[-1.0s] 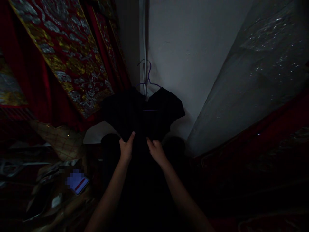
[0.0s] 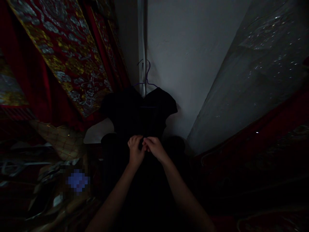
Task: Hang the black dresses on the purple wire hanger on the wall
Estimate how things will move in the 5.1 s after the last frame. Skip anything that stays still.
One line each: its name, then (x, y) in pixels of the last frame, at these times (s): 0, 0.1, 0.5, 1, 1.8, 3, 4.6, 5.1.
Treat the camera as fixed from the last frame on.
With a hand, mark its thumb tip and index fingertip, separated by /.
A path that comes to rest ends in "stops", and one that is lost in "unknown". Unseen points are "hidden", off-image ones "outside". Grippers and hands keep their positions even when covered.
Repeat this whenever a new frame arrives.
black short-sleeved dress: (143, 151) (143, 151) (146, 151) (145, 149) (144, 170) (145, 168) (146, 162) (153, 155)
purple wire hanger: (145, 89) (145, 89) (145, 89) (145, 89) (145, 89) (145, 89) (155, 93) (147, 88)
left hand: (144, 143)/(142, 137) (144, 143)/(146, 142) (153, 141)/(154, 141) (141, 88)/(141, 89) (132, 118)/(131, 118) (126, 139)/(124, 141) (132, 95)/(136, 89) (129, 91)/(128, 90)
right hand: (144, 138)/(143, 144) (144, 135)/(144, 141) (151, 92)/(150, 96) (149, 102)/(147, 109) (138, 133)/(140, 129) (169, 104)/(171, 109) (164, 107)/(161, 107) (179, 89)/(174, 94)

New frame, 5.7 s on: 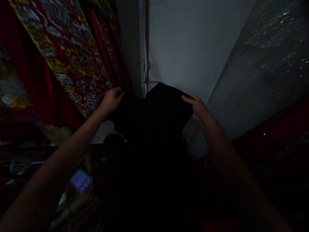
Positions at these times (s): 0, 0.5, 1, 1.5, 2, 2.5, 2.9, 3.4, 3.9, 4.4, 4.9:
black short-sleeved dress: (152, 151) (149, 162) (132, 160) (141, 145) (145, 143) (150, 153) (146, 154) (147, 154) (147, 153) (145, 154) (137, 155)
purple wire hanger: (147, 88) (128, 95) (121, 114) (139, 85) (145, 79) (145, 91) stops
left hand: (125, 93)/(125, 95) (138, 91)/(144, 100) (122, 106)/(117, 110) (133, 110)/(137, 104) (144, 127)/(142, 127) (149, 148)/(147, 140) (145, 149)/(145, 146) (146, 150)/(148, 146) (150, 150)/(150, 148) (148, 99)/(149, 100) unknown
right hand: (183, 93)/(178, 96) (170, 145)/(159, 131) (159, 113)/(159, 115) (173, 85)/(171, 87) (182, 85)/(177, 89) (165, 133)/(166, 132) (145, 147)/(148, 152) (147, 148)/(147, 153) (148, 96)/(146, 101) (151, 100)/(149, 105) (147, 127)/(145, 132)

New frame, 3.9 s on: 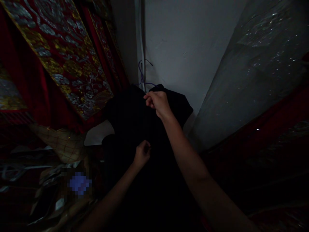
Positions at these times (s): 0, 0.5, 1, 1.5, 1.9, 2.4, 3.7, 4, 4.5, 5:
black short-sleeved dress: (147, 151) (145, 153) (137, 154) (144, 160) (145, 171) (144, 160) (151, 151) (151, 151) (151, 154) (148, 150)
left hand: (149, 149)/(150, 147) (147, 98)/(147, 99) unknown
right hand: (147, 95)/(145, 100) (150, 99)/(148, 104) (146, 126)/(144, 131) (152, 128)/(151, 133) (141, 131)/(139, 131) (153, 101)/(151, 103) (180, 90)/(180, 91) (179, 91)/(180, 89) unknown

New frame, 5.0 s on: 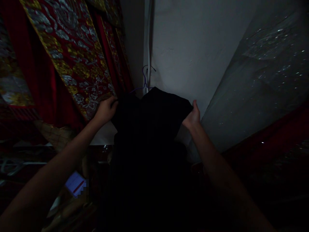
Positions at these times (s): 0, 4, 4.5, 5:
black short-sleeved dress: (147, 155) (142, 144) (144, 145) (144, 153)
purple wire hanger: (144, 93) (150, 89) (151, 88) (150, 92)
right hand: (191, 96)/(175, 100) (162, 112)/(167, 92) (167, 109)/(168, 89) (164, 112)/(167, 94)

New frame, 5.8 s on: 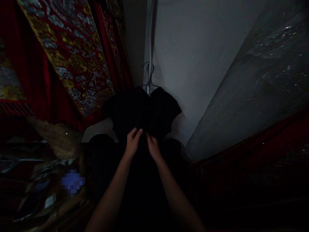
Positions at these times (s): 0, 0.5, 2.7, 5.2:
left hand: (143, 129)/(143, 131) (144, 142)/(145, 136) (145, 100)/(146, 94) (147, 103)/(149, 98)
right hand: (146, 133)/(145, 142) (146, 138)/(145, 142) (153, 99)/(151, 103) (152, 105)/(152, 109)

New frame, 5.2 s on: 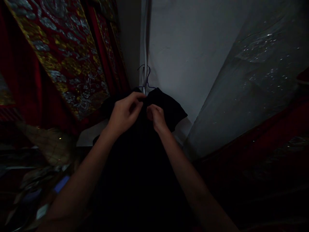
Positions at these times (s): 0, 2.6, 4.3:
black short-sleeved dress: (144, 158) (137, 189) (146, 159)
left hand: (143, 105)/(145, 100) (118, 121)/(116, 122) (120, 92)/(121, 87)
right hand: (148, 107)/(148, 111) (158, 111)/(160, 114) (174, 100)/(168, 103)

